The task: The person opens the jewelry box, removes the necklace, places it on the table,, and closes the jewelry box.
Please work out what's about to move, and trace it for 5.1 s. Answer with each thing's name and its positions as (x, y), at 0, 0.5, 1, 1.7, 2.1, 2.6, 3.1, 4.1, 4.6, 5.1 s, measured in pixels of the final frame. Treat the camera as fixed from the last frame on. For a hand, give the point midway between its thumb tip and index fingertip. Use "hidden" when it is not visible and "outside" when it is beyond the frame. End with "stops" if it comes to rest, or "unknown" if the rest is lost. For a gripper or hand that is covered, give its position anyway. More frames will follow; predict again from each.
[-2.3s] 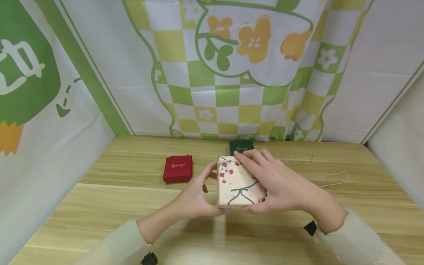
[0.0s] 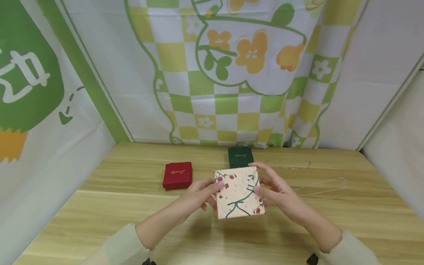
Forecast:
cream floral box lid: (239, 192) (253, 189) (246, 180) (245, 189) (249, 187) stops
left hand: (219, 184) (221, 178) (222, 169) (229, 184) (231, 185) (228, 184) (219, 176) (166, 157) (160, 164) (163, 169)
right hand: (244, 174) (251, 170) (253, 173) (251, 186) (253, 186) (251, 187) (254, 173) (205, 154) (186, 166) (181, 172)

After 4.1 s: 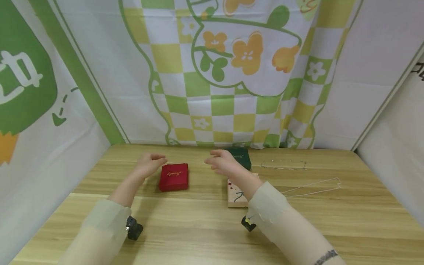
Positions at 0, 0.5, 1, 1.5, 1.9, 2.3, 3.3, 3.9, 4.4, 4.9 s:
red box lid with gold lettering: (174, 175) (174, 175) (171, 176) (178, 175) (189, 170) (211, 169) (247, 175) (244, 177) (245, 171) (246, 172)
left hand: (162, 158) (156, 165) (159, 170) (165, 171) (175, 166) (193, 165) (226, 176) stops
right hand: (202, 156) (182, 168) (177, 173) (183, 174) (195, 167) (216, 165) (251, 166) (247, 168) (246, 170) (243, 171)

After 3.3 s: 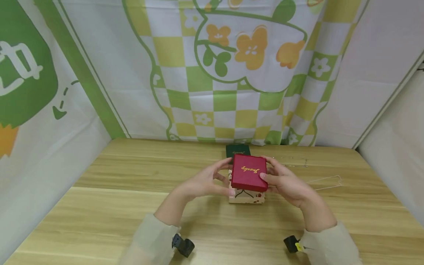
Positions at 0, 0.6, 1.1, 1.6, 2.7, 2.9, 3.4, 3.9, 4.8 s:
red box lid with gold lettering: (249, 172) (245, 173) (247, 168) (248, 169) (250, 163) (249, 163) (251, 169) (250, 175) (264, 167)
red jewelry box base: hidden hidden hidden hidden (246, 185) (246, 184) (245, 191) (234, 189) (242, 181)
right hand: (253, 163) (248, 165) (248, 166) (245, 167) (249, 162) (248, 161) (248, 166) (247, 175) (258, 169)

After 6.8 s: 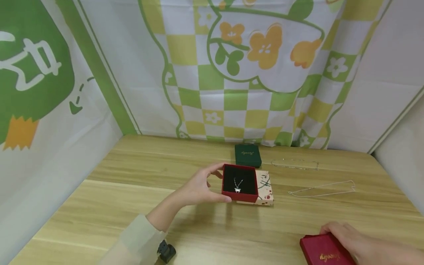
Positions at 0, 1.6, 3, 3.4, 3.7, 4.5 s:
red box lid with gold lettering: (327, 253) (396, 258) stops
red jewelry box base: (240, 184) (242, 182) (244, 176) (247, 183) (250, 181) (250, 186)
black foam insert: (240, 181) (241, 180) (244, 175) (247, 182) (250, 179) (252, 179)
silver butterfly necklace: (238, 187) (239, 186) (243, 181) (246, 187) (251, 185) (251, 187)
left hand: (223, 179) (225, 177) (231, 174) (233, 180) stops

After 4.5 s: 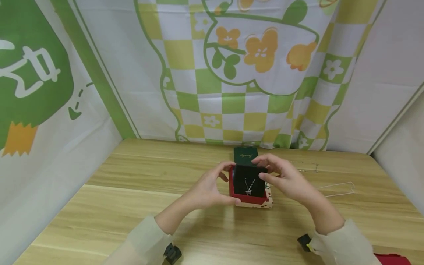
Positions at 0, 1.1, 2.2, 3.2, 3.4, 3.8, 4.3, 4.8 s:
red jewelry box base: (248, 188) (249, 215) (238, 239) (237, 243) stops
black foam insert: (250, 181) (261, 171) (279, 179) (257, 204) (256, 200) (254, 198) (251, 198) (249, 191)
silver butterfly necklace: (249, 189) (260, 179) (279, 189) (258, 212) (256, 210) (256, 207) (254, 206) (252, 199)
left hand: (233, 181) (234, 209) (223, 234) (243, 194) (240, 191) (239, 191) (237, 189) (234, 186)
right hand: (249, 169) (265, 156) (281, 165) (259, 190) (253, 197) (247, 207) (245, 205) (246, 204)

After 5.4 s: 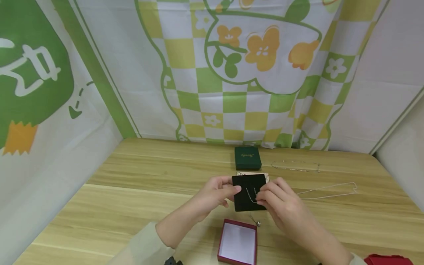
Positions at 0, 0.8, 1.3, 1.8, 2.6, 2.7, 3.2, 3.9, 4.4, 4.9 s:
black foam insert: (250, 192) (247, 195) (247, 198) (247, 201) (243, 201) (242, 201) (240, 201) stops
silver butterfly necklace: (254, 200) (253, 192) (255, 190) (259, 188) (259, 188) (260, 187) (262, 187) (268, 184) (273, 182) (276, 180)
left hand: (235, 187) (233, 189) (233, 192) (233, 194) (228, 195) (227, 194) (223, 195) (223, 196) (220, 196) (219, 196)
right hand: (250, 197) (251, 190) (256, 184) (262, 180) (267, 178) (268, 177) (277, 174) (292, 167) (305, 160) (311, 154)

